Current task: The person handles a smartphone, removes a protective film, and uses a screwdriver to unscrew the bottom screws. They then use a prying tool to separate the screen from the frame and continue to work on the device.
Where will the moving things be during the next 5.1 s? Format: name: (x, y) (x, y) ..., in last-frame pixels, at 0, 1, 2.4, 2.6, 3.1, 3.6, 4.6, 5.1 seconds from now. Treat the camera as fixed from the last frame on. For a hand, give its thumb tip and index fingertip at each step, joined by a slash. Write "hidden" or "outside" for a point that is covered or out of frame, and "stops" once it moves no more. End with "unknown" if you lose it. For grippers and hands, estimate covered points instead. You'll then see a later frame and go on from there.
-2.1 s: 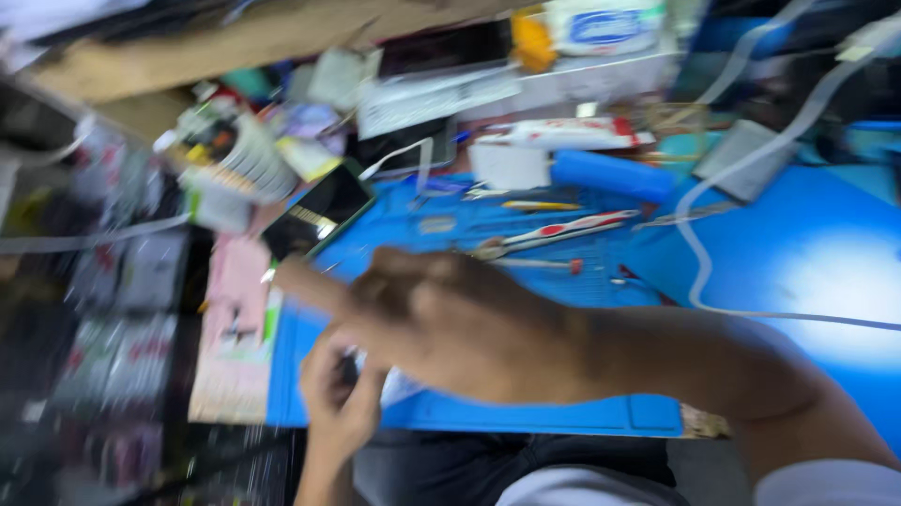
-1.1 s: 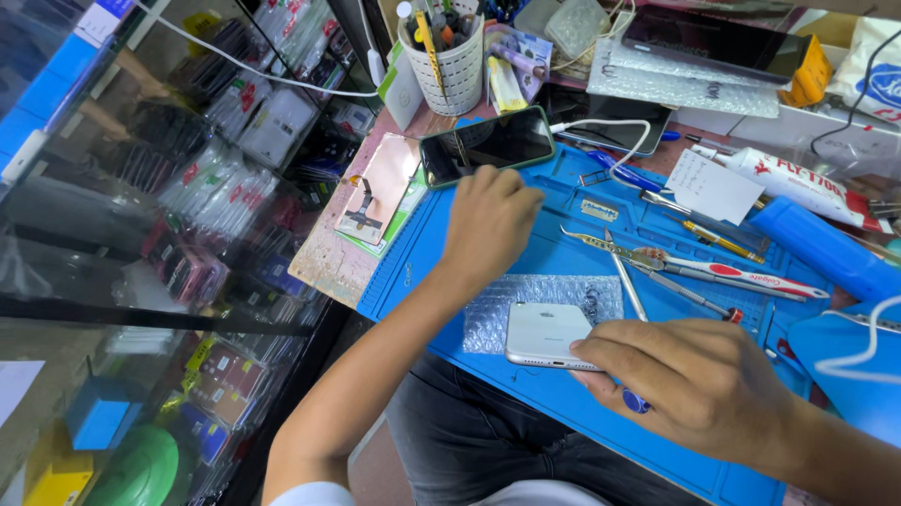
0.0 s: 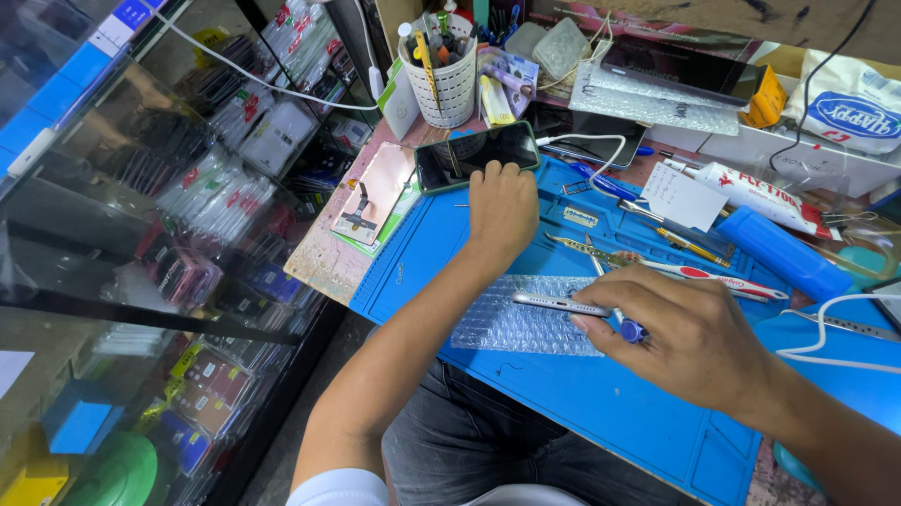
white iPhone: (559, 302) (575, 293) (578, 296) (583, 293) (577, 289) (575, 288) (569, 292) (569, 293)
blue precision screwdriver: (626, 325) (629, 301) (627, 302) (634, 299) (649, 259) (711, 174) (601, 204) (592, 214)
left hand: (523, 194)/(523, 192) (551, 271)/(551, 260) (550, 293)/(559, 267) (552, 293)/(563, 265) (556, 283)/(553, 266) (557, 273)/(561, 254) stops
right hand: (581, 325)/(586, 301) (585, 311)/(589, 283) (585, 306)/(591, 277) (596, 299)/(603, 267) (623, 271)/(637, 236) (649, 218)/(783, 101) (575, 236)/(620, 143) (574, 246)/(605, 153)

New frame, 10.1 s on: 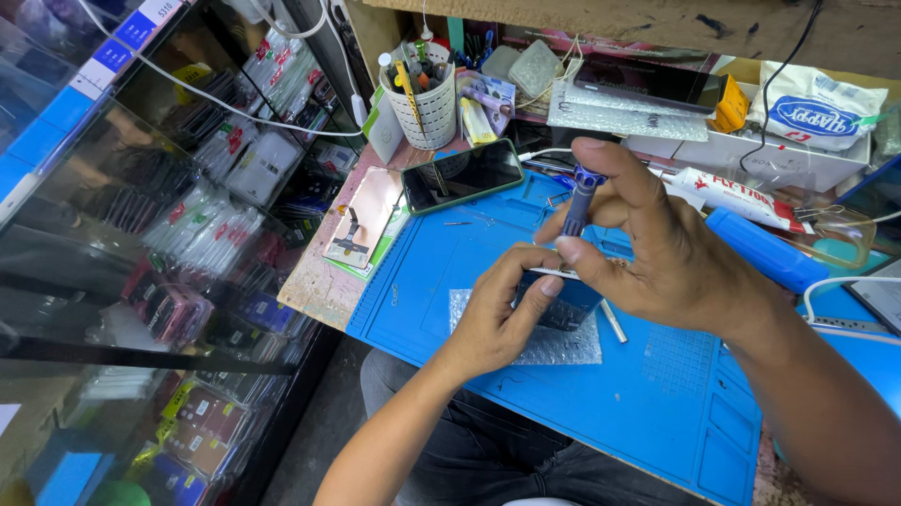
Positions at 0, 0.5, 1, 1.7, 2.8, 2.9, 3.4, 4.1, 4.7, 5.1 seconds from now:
blue precision screwdriver: (576, 218) (572, 222) (595, 214) (580, 210) (583, 224) (579, 222) (585, 223) (589, 233) (598, 241) (596, 240)
right hand: (564, 258)/(594, 151) (560, 261)/(586, 158) (573, 247)/(599, 146) (566, 251)/(589, 140) (561, 254)/(594, 159) (562, 250)/(591, 156) (564, 255)/(600, 159) (579, 268)/(556, 185) (579, 277)/(599, 219) (577, 273)/(601, 215)

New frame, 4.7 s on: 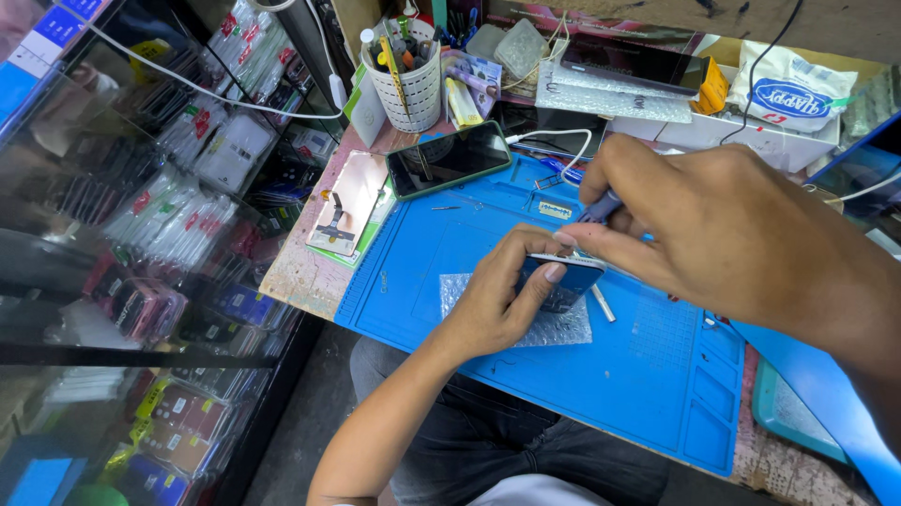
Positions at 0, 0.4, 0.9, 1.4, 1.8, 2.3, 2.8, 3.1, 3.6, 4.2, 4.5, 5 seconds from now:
white iPhone: (567, 281) (567, 280) (571, 278) (536, 304) (515, 284) (526, 288) (513, 286) (482, 278) (459, 260) stops
blue precision screwdriver: (597, 212) (595, 211) (610, 214) (698, 317) (660, 321) (594, 278) (595, 276) (568, 276) (538, 380) (530, 356) stops
left hand: (560, 272)/(560, 252) (559, 271)/(560, 250) (576, 285)/(552, 243) (572, 304)/(516, 265) (568, 314)/(502, 306) (544, 350)/(538, 316) (509, 343)/(472, 288) (473, 287)/(496, 248) (437, 274)/(478, 232) stops
right hand: (578, 249)/(597, 189) (576, 246)/(600, 185) (582, 246)/(621, 192) (697, 335)/(713, 322) (625, 350)/(626, 325) (552, 310)/(568, 302) (547, 313)/(571, 301) (523, 311)/(547, 279) (534, 387)/(546, 361) (524, 362)/(532, 347) stops

